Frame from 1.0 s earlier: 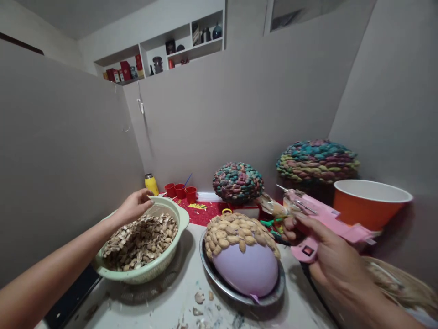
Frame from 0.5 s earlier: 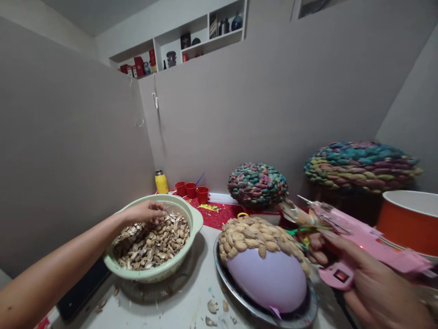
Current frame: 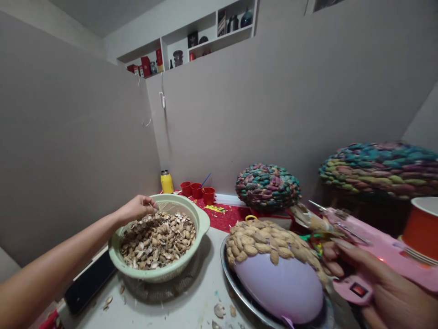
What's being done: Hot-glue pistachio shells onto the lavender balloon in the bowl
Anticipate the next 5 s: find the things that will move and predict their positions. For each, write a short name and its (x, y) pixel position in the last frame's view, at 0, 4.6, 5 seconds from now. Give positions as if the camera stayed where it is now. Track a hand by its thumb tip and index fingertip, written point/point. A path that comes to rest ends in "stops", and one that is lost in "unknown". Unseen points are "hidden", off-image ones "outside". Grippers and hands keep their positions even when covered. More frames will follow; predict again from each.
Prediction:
tan pistachio shell: hidden (149, 228) (181, 242)
left hand: (159, 212)/(158, 211) (150, 236)/(152, 232) (185, 250)/(182, 243)

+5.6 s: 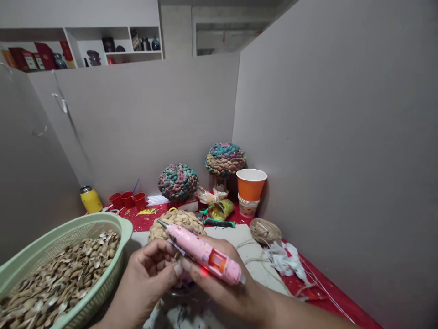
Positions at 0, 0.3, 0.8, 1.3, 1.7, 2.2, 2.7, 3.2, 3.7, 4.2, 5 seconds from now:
pink hot glue gun: (202, 253) (202, 248) (199, 249) (202, 243) (217, 240) (222, 235) (221, 274) (217, 273) (214, 286) stops
tan pistachio shell: (179, 262) (182, 265) (181, 269) (175, 266) (188, 292) (175, 273) (162, 251) (163, 251) (160, 251) (163, 255) (164, 254)
left hand: (186, 269)/(176, 261) (183, 266)/(180, 262) (179, 268)/(178, 267) (173, 263)/(175, 260) (183, 290)/(188, 284) (171, 269)/(174, 261) (159, 253)/(160, 239) (161, 252)/(159, 240) (159, 251)/(156, 240) (163, 253)/(159, 240) (163, 256)/(159, 242)
right hand: (186, 264)/(184, 268) (186, 259)/(189, 268) (183, 264)/(189, 272) (183, 257)/(194, 269) (192, 251)/(209, 267) (196, 245)/(211, 261) (199, 276)/(199, 275) (199, 286)/(197, 278) (200, 298)/(208, 290) (196, 301)/(205, 290) (194, 297)/(209, 293)

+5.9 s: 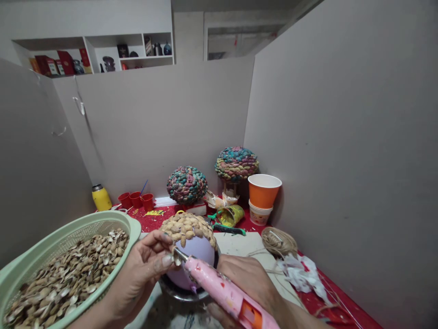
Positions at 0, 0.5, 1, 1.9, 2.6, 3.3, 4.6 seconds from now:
tan pistachio shell: (175, 256) (175, 255) (173, 254) (171, 249) (170, 246) (168, 244) (176, 253)
left hand: (174, 258)/(169, 244) (172, 257)/(168, 242) (171, 255)/(167, 241) (169, 251)/(166, 238) (168, 249)/(163, 235) (165, 246)/(162, 231) (173, 256)/(168, 239)
right hand: (206, 296)/(222, 301) (211, 290)/(226, 303) (210, 285)/(224, 299) (210, 287)/(225, 302) (211, 286)/(224, 301) (209, 289)/(223, 302) (210, 298)/(223, 305)

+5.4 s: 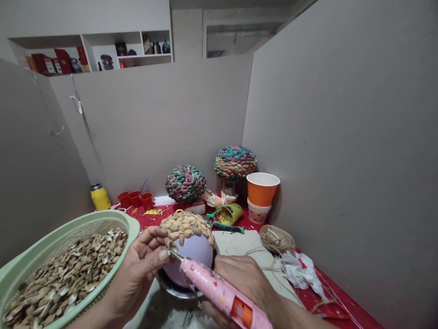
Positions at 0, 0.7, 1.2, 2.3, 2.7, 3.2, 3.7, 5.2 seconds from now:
pink hot glue gun: (221, 292) (219, 294) (220, 293) outside stops
tan pistachio shell: (172, 249) (170, 246) (168, 244) (155, 241) (170, 247) (174, 244) (174, 244) (178, 248)
left hand: (170, 250)/(165, 235) (168, 247)/(164, 233) (165, 246)/(162, 231) (151, 249)/(142, 231) (171, 256)/(169, 249) (173, 250)/(176, 248) (172, 250)/(176, 246) (171, 254)/(177, 250)
right hand: (203, 298)/(210, 295) (202, 294)/(216, 302) (201, 293)/(216, 298) outside outside outside (195, 215)/(189, 209) (191, 223)/(184, 215)

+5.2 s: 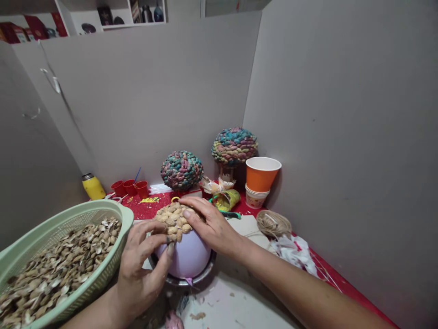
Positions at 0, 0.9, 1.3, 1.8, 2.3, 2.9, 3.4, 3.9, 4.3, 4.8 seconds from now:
left hand: (163, 245)/(170, 241) (164, 234)/(168, 213) (164, 235)/(169, 215) (165, 242)/(167, 215) (170, 249)/(166, 216) stops
right hand: (185, 212)/(178, 204) (178, 241)/(167, 247) (178, 240)/(169, 246) (186, 232)/(176, 230) (183, 224)/(178, 206) (182, 234)/(175, 210) stops

